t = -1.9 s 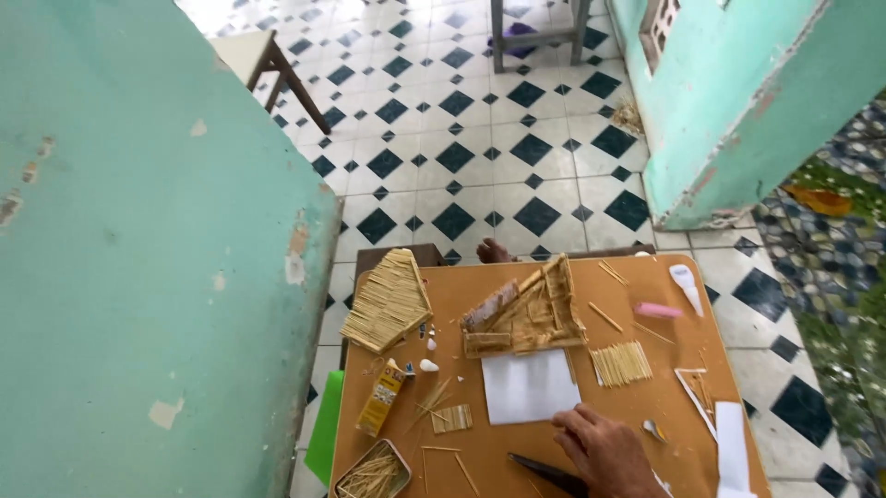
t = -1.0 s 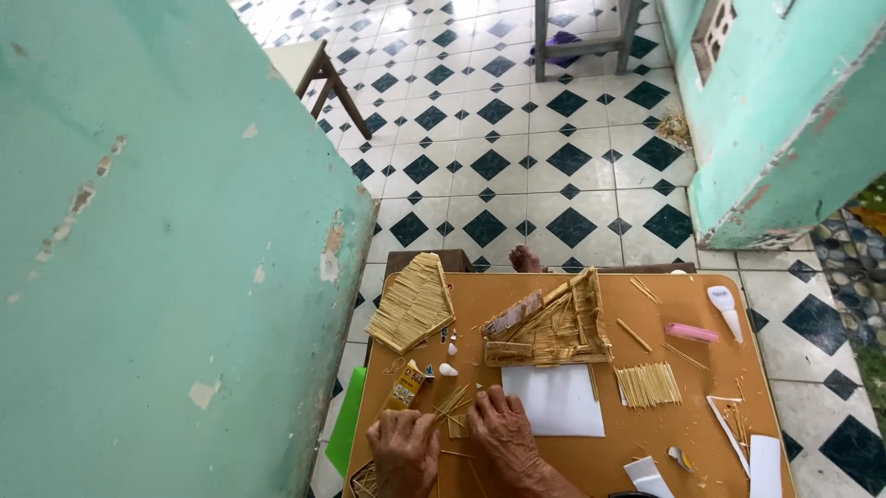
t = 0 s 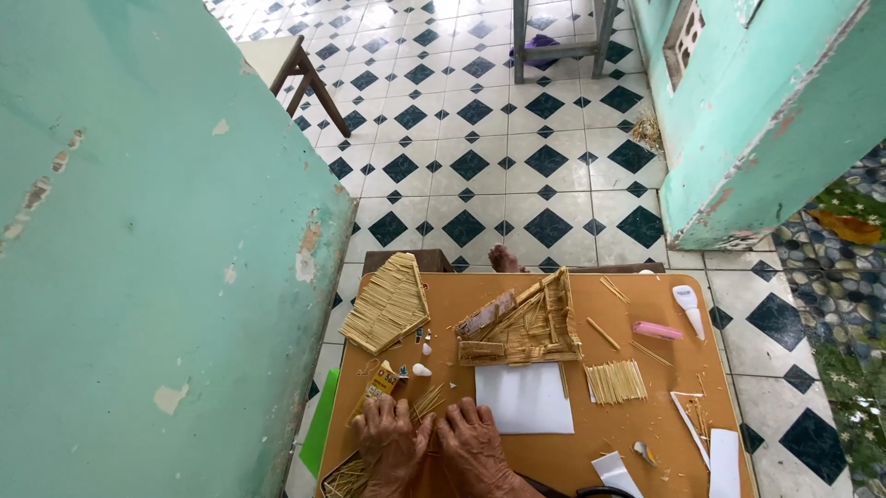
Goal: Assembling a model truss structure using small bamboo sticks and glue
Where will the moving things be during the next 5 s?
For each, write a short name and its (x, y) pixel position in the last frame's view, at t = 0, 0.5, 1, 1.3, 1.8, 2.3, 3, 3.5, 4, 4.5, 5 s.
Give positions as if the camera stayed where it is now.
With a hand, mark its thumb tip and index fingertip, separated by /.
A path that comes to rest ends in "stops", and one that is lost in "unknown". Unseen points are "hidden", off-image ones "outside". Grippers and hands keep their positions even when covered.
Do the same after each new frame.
bunch of thin bamboo sticks: (426, 401) (431, 398) (430, 399) (431, 400) (429, 407) (423, 408) (420, 413) (418, 416) (417, 419) (419, 418) (425, 412)
left hand: (432, 416)/(402, 408) (423, 411)/(413, 409) (417, 407)/(414, 410) (418, 408)/(414, 410) (415, 410)/(414, 411) (421, 409)/(422, 407) (426, 412)/(422, 405) (423, 413)/(423, 410) (422, 415)/(419, 405) (427, 416)/(421, 410) (430, 415)/(424, 403)
right hand: (442, 432)/(440, 417) (444, 436)/(447, 431) (445, 440)/(446, 435) (448, 444)/(448, 429) (441, 414)/(439, 395) (424, 406)/(424, 408) (422, 412)/(421, 410) (423, 418)/(421, 413) (423, 418)/(420, 411) (421, 418)/(424, 410) (425, 408)/(428, 409)

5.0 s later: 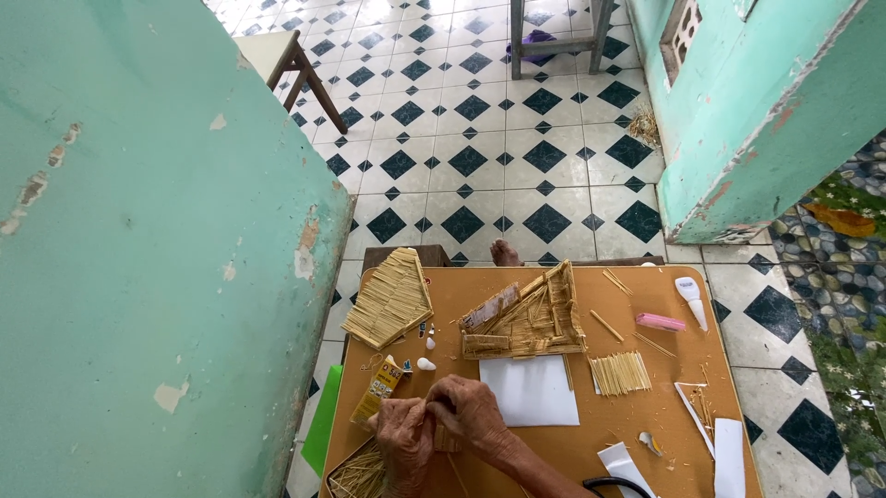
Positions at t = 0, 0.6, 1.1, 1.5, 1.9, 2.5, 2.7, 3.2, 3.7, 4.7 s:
bunch of thin bamboo sticks: (431, 404) (438, 396) (432, 386) (380, 384) (376, 382) (381, 380) (379, 381) (378, 387) (414, 386) (369, 391)
left hand: (435, 408)/(428, 396) (438, 406)/(447, 400) (433, 403)/(439, 396) (383, 398)/(385, 387) (377, 398)/(378, 387) (381, 397)/(380, 385) (381, 396)/(382, 385) (380, 401)/(383, 390) (419, 398)/(424, 389) (374, 402)/(379, 396)
right hand: (430, 401)/(433, 402) (432, 395)/(439, 393) (435, 392)/(434, 389) (420, 462)/(412, 449) (417, 464)/(425, 463) (422, 466)/(418, 463) (421, 462)/(420, 463) (425, 439)/(427, 437) (426, 400)/(435, 397) (424, 454)/(426, 452)

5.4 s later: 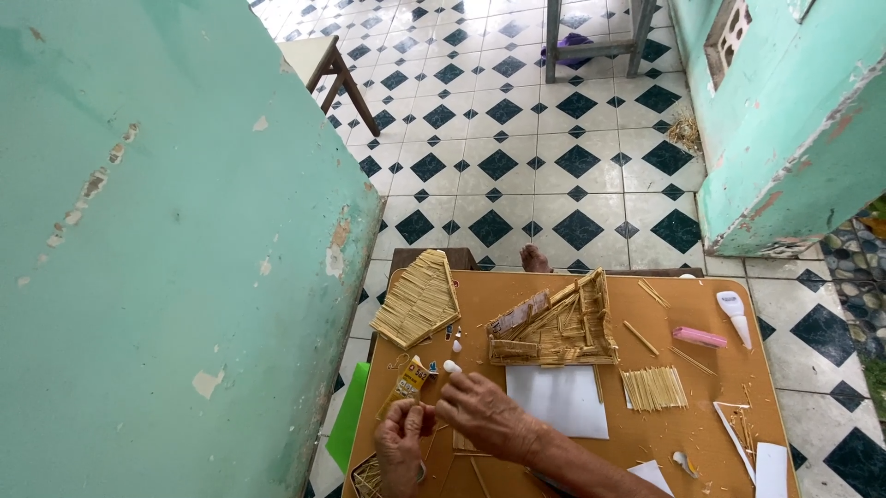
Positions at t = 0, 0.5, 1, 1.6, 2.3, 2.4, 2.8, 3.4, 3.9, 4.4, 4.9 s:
bunch of thin bamboo sticks: (414, 398) (433, 395) (438, 390) (399, 383) (406, 390) (406, 390) (441, 410) (455, 388) (486, 399) (491, 393) (511, 400)
small panel of glued short sticks: (467, 441) (467, 441) (467, 441) (461, 423) (455, 406) (455, 405) (456, 408) stops
left hand: (421, 408)/(427, 407) (439, 409)/(443, 407) (445, 407)/(450, 400) (402, 399)/(407, 394) (408, 407)/(413, 402) (408, 407)/(415, 404) (439, 418)/(442, 421) (449, 406)/(453, 402) (487, 412)/(492, 407) (498, 406)/(505, 401) (509, 407)/(521, 407)
right hand: (450, 416)/(446, 410) (446, 394)/(449, 394) (448, 403)/(448, 370) (454, 455)/(452, 447) (445, 444)/(447, 441) (446, 444)/(447, 442) (462, 415)/(466, 417) (468, 394)/(464, 378) (488, 391)/(482, 385) (497, 388)/(496, 366) (505, 397)/(505, 398)

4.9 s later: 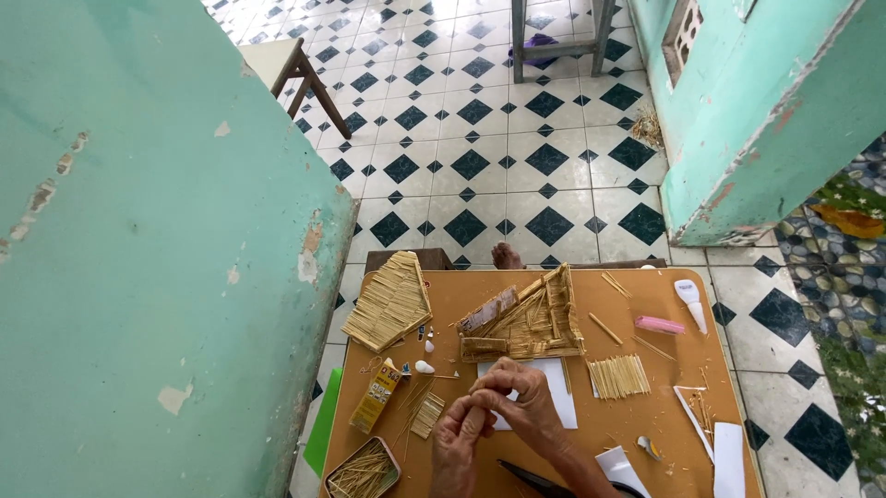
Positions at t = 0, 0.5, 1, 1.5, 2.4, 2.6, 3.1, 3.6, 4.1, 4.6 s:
bunch of thin bamboo sticks: (479, 397) (472, 420) (465, 442) (466, 446) (475, 432) (484, 431) (482, 442) (486, 431) (502, 438) (504, 446)
left hand: (478, 404)/(490, 403) (479, 431)/(489, 426) (459, 456)/(459, 432) (473, 453)/(475, 442) (469, 443)/(471, 422) (481, 441)/(485, 427) (483, 449)/(491, 446) (487, 434)/(488, 439) (504, 443)/(503, 449) (509, 451)/(508, 453)
right hand: (472, 395)/(472, 395) (467, 434)/(467, 426) (462, 445)/(465, 440) (472, 441)/(467, 439) (472, 448)/(472, 443) (478, 454)/(482, 457) (484, 463)/(477, 466) (491, 448)/(497, 457) (510, 454)/(506, 460) (506, 461)/(502, 466)

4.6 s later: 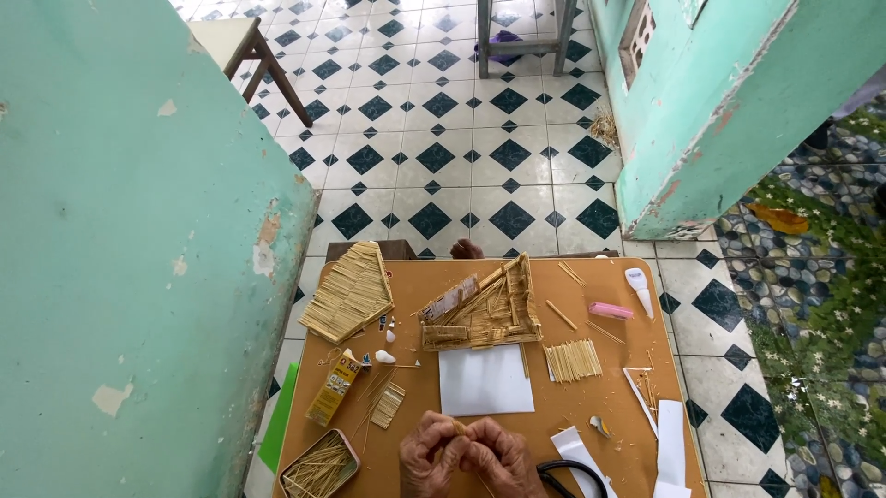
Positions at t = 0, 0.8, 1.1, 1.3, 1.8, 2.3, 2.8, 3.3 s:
bunch of thin bamboo sticks: (462, 429) (431, 453) (434, 453) (431, 454) (428, 452) (439, 442) (455, 441) (469, 431)
left hand: (467, 434)/(466, 435) (426, 460)/(436, 456) (433, 462)/(434, 453) (431, 462)/(432, 450) (425, 455)/(431, 449) (443, 449)/(449, 441) (459, 450)/(467, 448) (475, 447)/(484, 449)
right hand: (464, 444)/(460, 448) (437, 460)/(436, 448) (438, 453)/(441, 453) (435, 453)/(438, 454) (431, 451)/(435, 453) (438, 445)/(442, 445) (453, 437)/(457, 441) (476, 439)/(467, 435)

